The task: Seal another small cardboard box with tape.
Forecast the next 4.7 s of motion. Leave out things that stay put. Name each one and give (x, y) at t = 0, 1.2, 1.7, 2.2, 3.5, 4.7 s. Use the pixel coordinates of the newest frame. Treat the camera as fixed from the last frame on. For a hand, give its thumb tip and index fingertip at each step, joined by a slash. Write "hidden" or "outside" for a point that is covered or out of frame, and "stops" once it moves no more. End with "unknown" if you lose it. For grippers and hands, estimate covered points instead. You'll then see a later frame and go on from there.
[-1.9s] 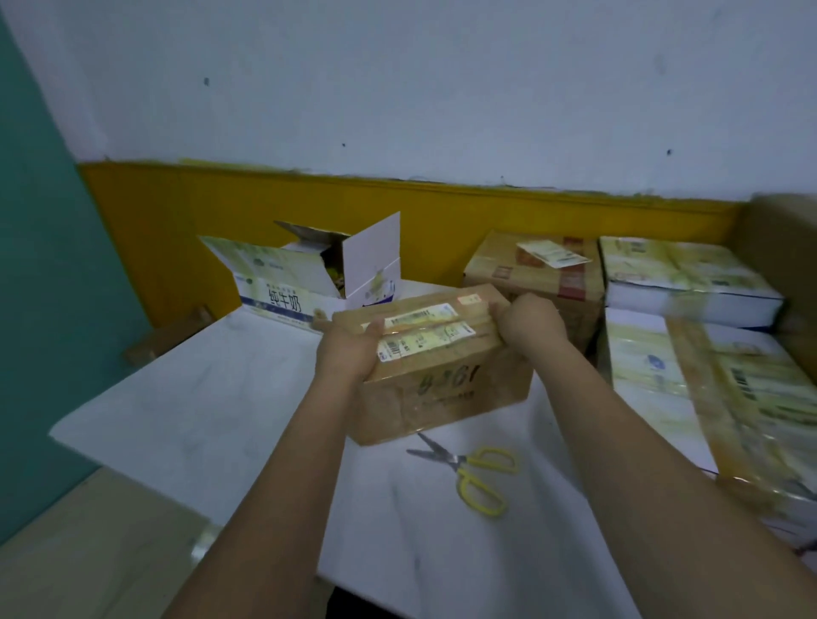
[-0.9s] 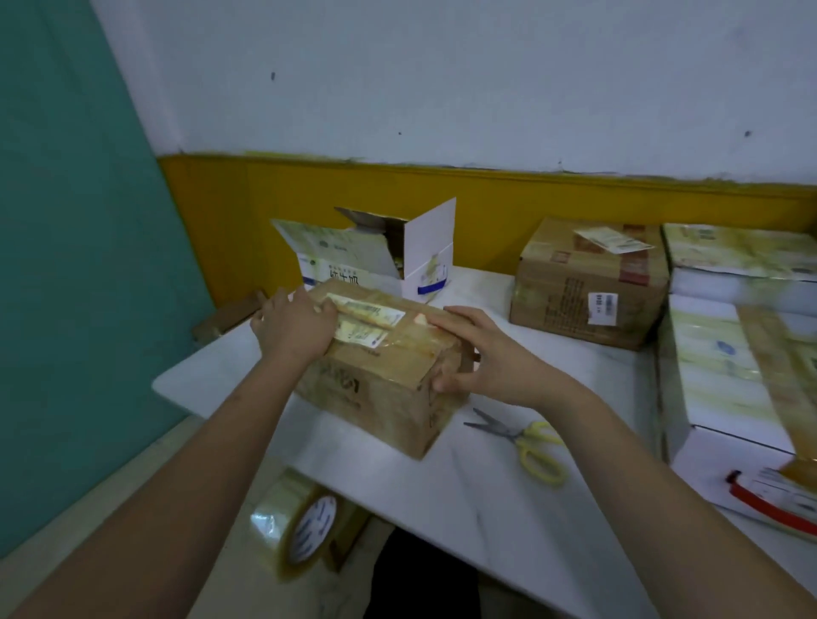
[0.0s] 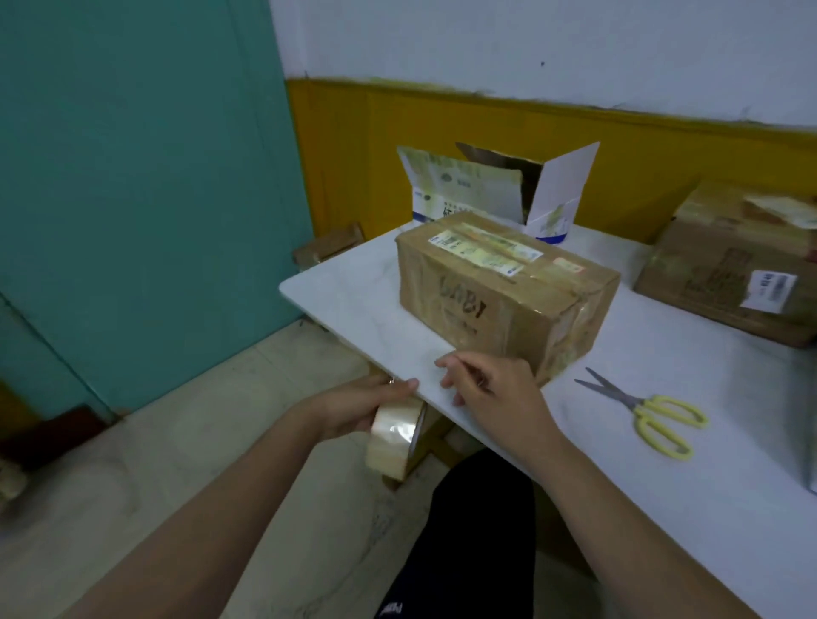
roll of clear packing tape: (397, 437) (478, 308) (479, 329) (464, 312) (441, 286) (390, 336)
left hand: (423, 387)/(424, 383) (524, 287)/(496, 288) (499, 359)/(457, 331) (498, 338)/(447, 317) (490, 312)/(436, 296) (391, 365)/(394, 319)
right hand: (452, 360)/(439, 364) (591, 275)/(598, 286) (609, 340)/(609, 344) (608, 325)/(602, 294) (494, 307)/(508, 279) (510, 314)/(503, 287)

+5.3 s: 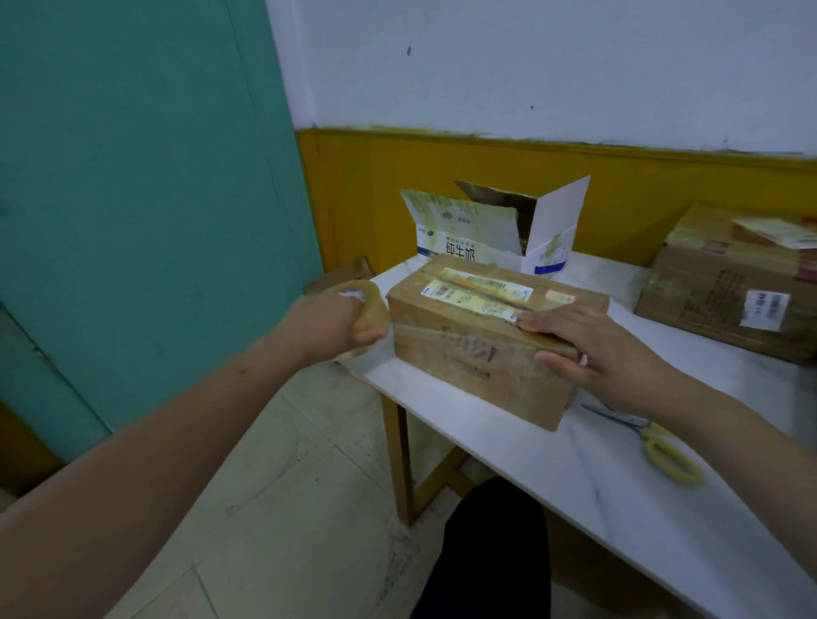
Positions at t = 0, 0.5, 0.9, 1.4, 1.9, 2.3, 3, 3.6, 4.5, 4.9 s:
small brown cardboard box marked BABI: (492, 332) (506, 335) (511, 339) (522, 342) (528, 341) (515, 339) (522, 356) (515, 355) (539, 359) (537, 367)
roll of clear packing tape: (354, 316) (357, 302) (365, 317) (386, 307) (383, 332) (364, 316) (379, 336) (386, 349) (408, 365) (425, 349)
left hand: (384, 329)/(364, 299) (399, 323)/(373, 298) (375, 354)/(376, 307) (413, 337)/(404, 316) (413, 362)/(399, 319) (384, 359)/(370, 331) (401, 375)/(392, 333) (423, 359)/(418, 324) (412, 416)/(409, 369) (426, 410)/(404, 376)
right hand: (534, 348)/(515, 319) (553, 351)/(528, 321) (562, 353)/(534, 324) (602, 357)/(564, 332) (432, 281)/(472, 274) (425, 284)/(431, 279) (415, 335)/(432, 317) (437, 355)/(414, 332) (477, 363)/(456, 312) (526, 390)/(476, 347)

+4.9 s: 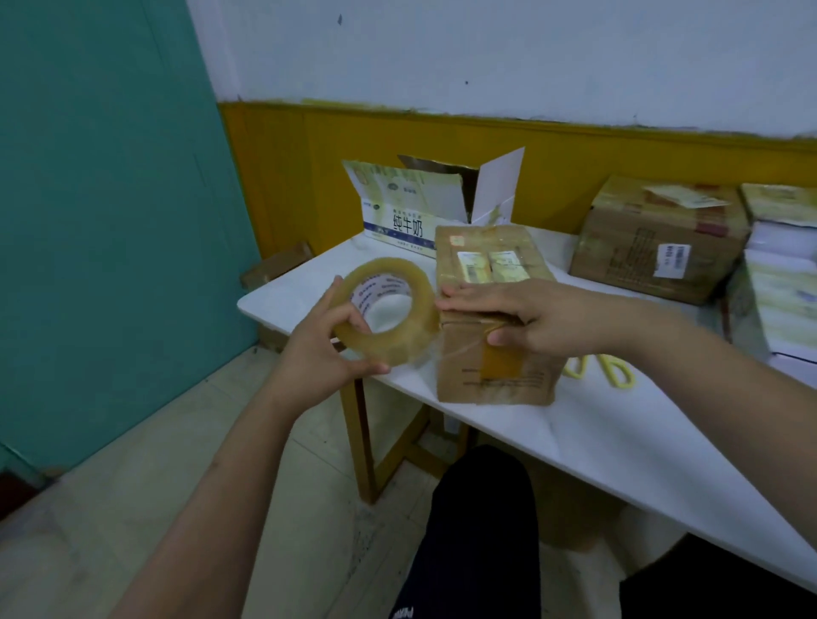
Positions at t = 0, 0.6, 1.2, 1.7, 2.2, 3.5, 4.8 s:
small brown cardboard box marked BABI: (495, 313) (522, 315) (531, 323) (545, 326) (549, 327) (556, 328) (550, 341)
roll of clear packing tape: (386, 310) (402, 292) (409, 297) (431, 303) (417, 289) (407, 265) (398, 284)
left hand: (391, 369)/(366, 338) (422, 342)/(393, 306) (456, 329)/(369, 280) (462, 334)/(383, 272) (432, 317)/(366, 276) (439, 282)/(400, 257) (418, 308)/(388, 294)
right hand: (486, 338)/(437, 300) (435, 359)/(461, 299) (509, 352)/(492, 300) (548, 359)/(516, 304) (570, 362)/(534, 303) (504, 306)/(511, 278) (451, 314)/(469, 284)

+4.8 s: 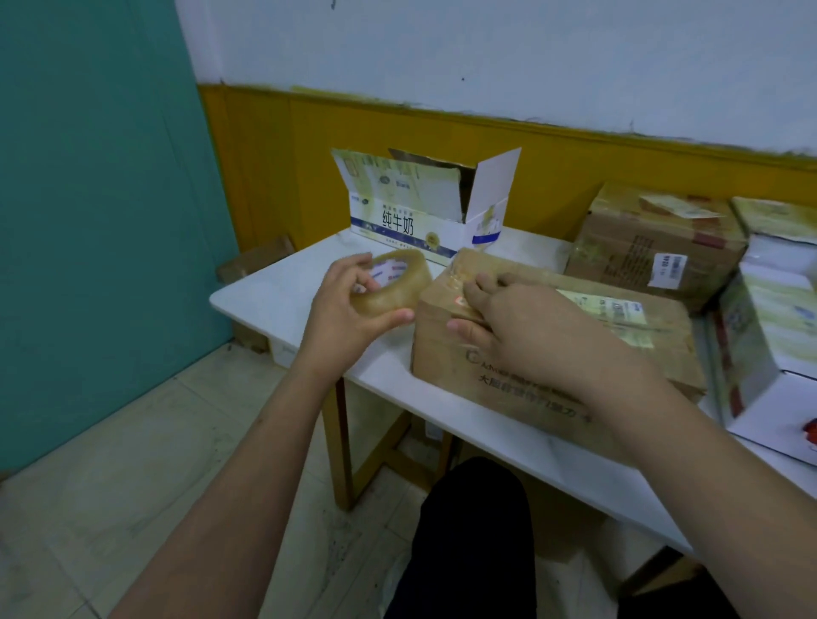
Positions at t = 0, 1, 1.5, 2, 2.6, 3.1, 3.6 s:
small brown cardboard box marked BABI: (551, 351) (526, 330) (472, 314) (486, 324) (587, 334) (511, 318) (507, 289)
roll of clear packing tape: (389, 283) (361, 319) (327, 289) (356, 273) (459, 329) (418, 338) (423, 320)
yellow-handled scissors: hidden (577, 314) (577, 314) (577, 314) (577, 314) (577, 314) (604, 306)
left hand: (410, 311)/(379, 294) (399, 347)/(367, 317) (379, 320)/(340, 283) (400, 325)/(388, 274) (496, 376)/(481, 323) (492, 358)/(443, 328) (481, 317)/(434, 284)
right hand: (449, 318)/(467, 287) (405, 338)/(431, 306) (440, 343)/(430, 299) (497, 360)/(486, 338) (509, 353)/(540, 325) (505, 367)/(514, 335) (620, 280)/(607, 273)

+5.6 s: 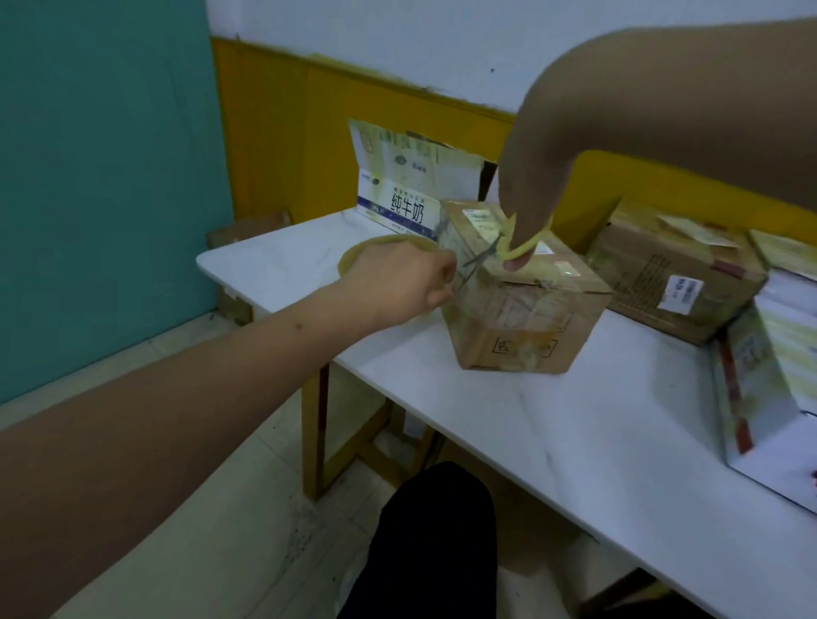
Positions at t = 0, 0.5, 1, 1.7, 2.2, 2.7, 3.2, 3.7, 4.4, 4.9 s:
small brown cardboard box marked BABI: (523, 291) (523, 291) (523, 291) (523, 291) (523, 291) (523, 291) (517, 285) (541, 289) (528, 292) (533, 291)
roll of clear packing tape: (383, 255) (377, 250) (371, 295) (377, 408) (370, 454) (382, 448) (336, 458) stops
yellow-handled scissors: hidden hidden (561, 339) (559, 402) stops
left hand: (455, 290)/(444, 273) (441, 282)/(432, 266) (413, 248)/(406, 257) (417, 406)/(433, 372) (407, 386)/(362, 339) (415, 374)/(349, 328) (390, 340)/(373, 290) (490, 242)/(480, 218) (492, 231)/(481, 208) (529, 286)/(506, 251)

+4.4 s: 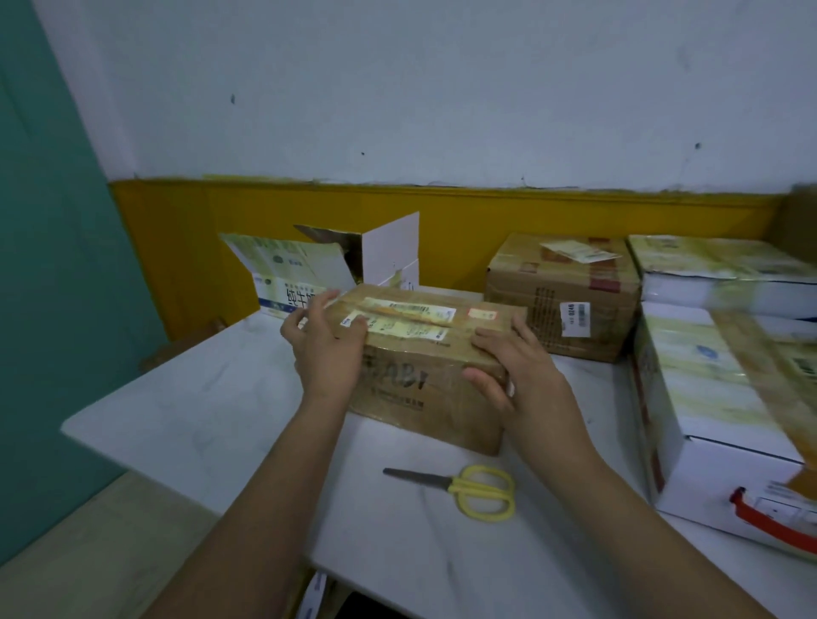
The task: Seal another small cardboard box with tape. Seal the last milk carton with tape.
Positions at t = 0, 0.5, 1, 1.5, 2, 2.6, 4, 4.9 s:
small brown cardboard box marked BABI: (421, 361) (426, 359) (527, 344) (552, 346) stops
white milk carton box with blue stripe: (332, 268) (332, 268) (332, 268) (332, 268) (330, 291) (313, 351) stops
left hand: (362, 312)/(346, 293) (401, 364)/(376, 332) (507, 336)/(481, 303) (356, 295)/(353, 267) (253, 282)/(229, 253) (255, 363)/(263, 355) (294, 304)/(312, 251) (348, 321)/(341, 266)
right hand: (467, 368)/(470, 337) (486, 376)/(491, 334) (637, 364)/(622, 367) (389, 274)/(396, 233) (333, 264)/(329, 274) (393, 317)/(370, 331) (399, 273)/(387, 279) (394, 293)/(403, 239)

